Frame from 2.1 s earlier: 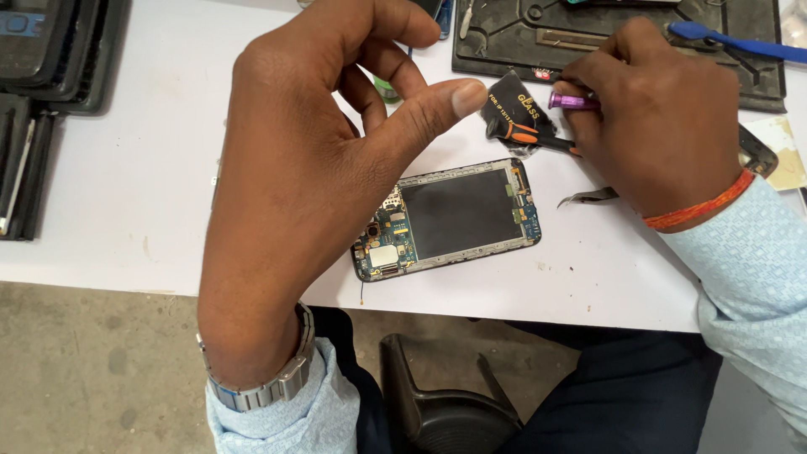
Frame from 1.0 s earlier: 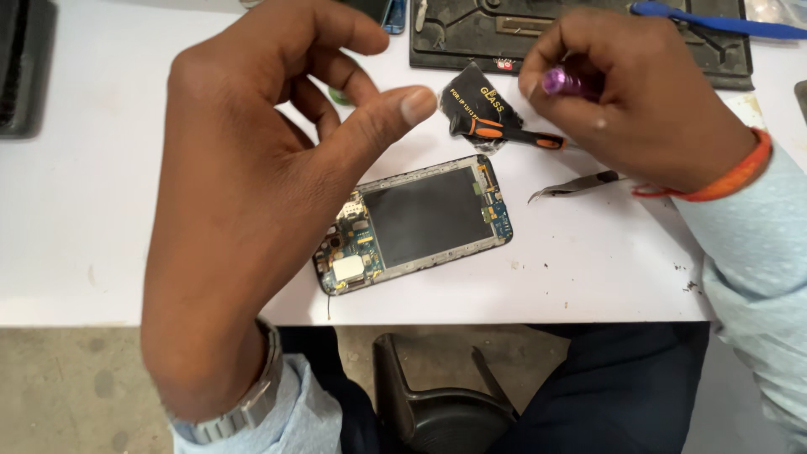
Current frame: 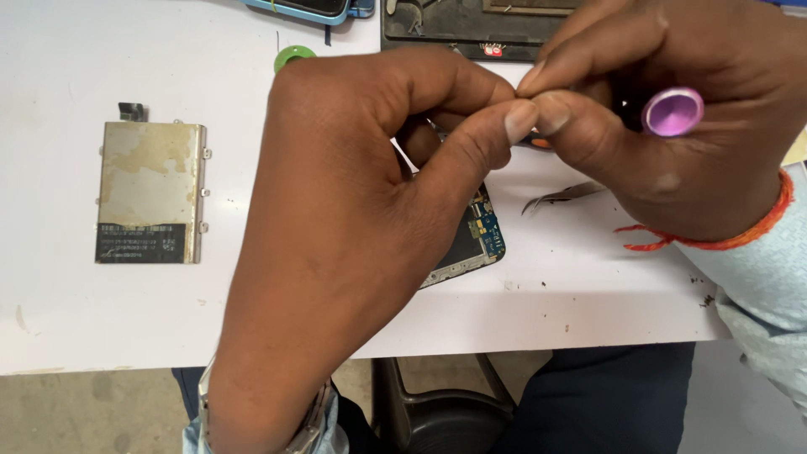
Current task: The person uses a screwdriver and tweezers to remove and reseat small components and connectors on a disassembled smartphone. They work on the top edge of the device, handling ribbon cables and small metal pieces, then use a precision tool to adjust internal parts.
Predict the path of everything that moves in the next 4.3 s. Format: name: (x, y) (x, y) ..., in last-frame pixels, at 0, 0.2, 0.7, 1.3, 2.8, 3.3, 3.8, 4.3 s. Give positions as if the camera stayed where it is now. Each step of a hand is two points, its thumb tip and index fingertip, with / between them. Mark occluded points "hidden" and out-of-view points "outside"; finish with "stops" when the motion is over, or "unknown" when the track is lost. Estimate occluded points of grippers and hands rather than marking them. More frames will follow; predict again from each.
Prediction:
purple precision screwdriver: (668, 113) (723, 121) (737, 92) (727, 93) (566, 246) (579, 239) (585, 232) (617, 221)
left hand: (537, 114)/(512, 121) (563, 107)/(544, 107) (539, 126)/(531, 131) (534, 146)/(521, 152) (447, 122)/(427, 154) (448, 102)/(411, 147) (450, 99)/(417, 144) (447, 104)/(408, 146)
right hand: (526, 114)/(549, 94) (549, 116)/(577, 96) (570, 126)/(577, 102) (570, 132)/(566, 99) (540, 245)/(518, 222) (563, 245)/(527, 213) (564, 233)/(533, 204) (569, 218)/(548, 200)

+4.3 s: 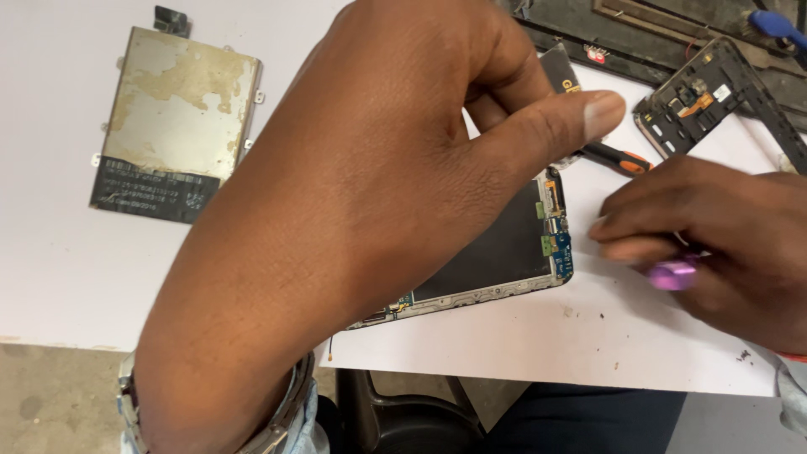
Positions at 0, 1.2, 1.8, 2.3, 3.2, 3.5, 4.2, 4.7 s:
purple precision screwdriver: (676, 270) (740, 226) (741, 233) (735, 233) (736, 245) (732, 225) (725, 183) (683, 179)
left hand: (604, 116)/(517, 152) (609, 120)/(539, 157) (602, 120)/(539, 154) (604, 120)/(538, 156) (604, 199)/(557, 177) (565, 257)/(542, 225) (552, 245)/(550, 233) (559, 245)/(556, 234)
right hand: (620, 256)/(605, 233) (738, 249)/(738, 200) (722, 257)/(729, 213) (722, 260)/(728, 215) (696, 264)/(708, 233) (666, 238)/(697, 214) (707, 185)/(689, 172) (659, 195)/(647, 179)

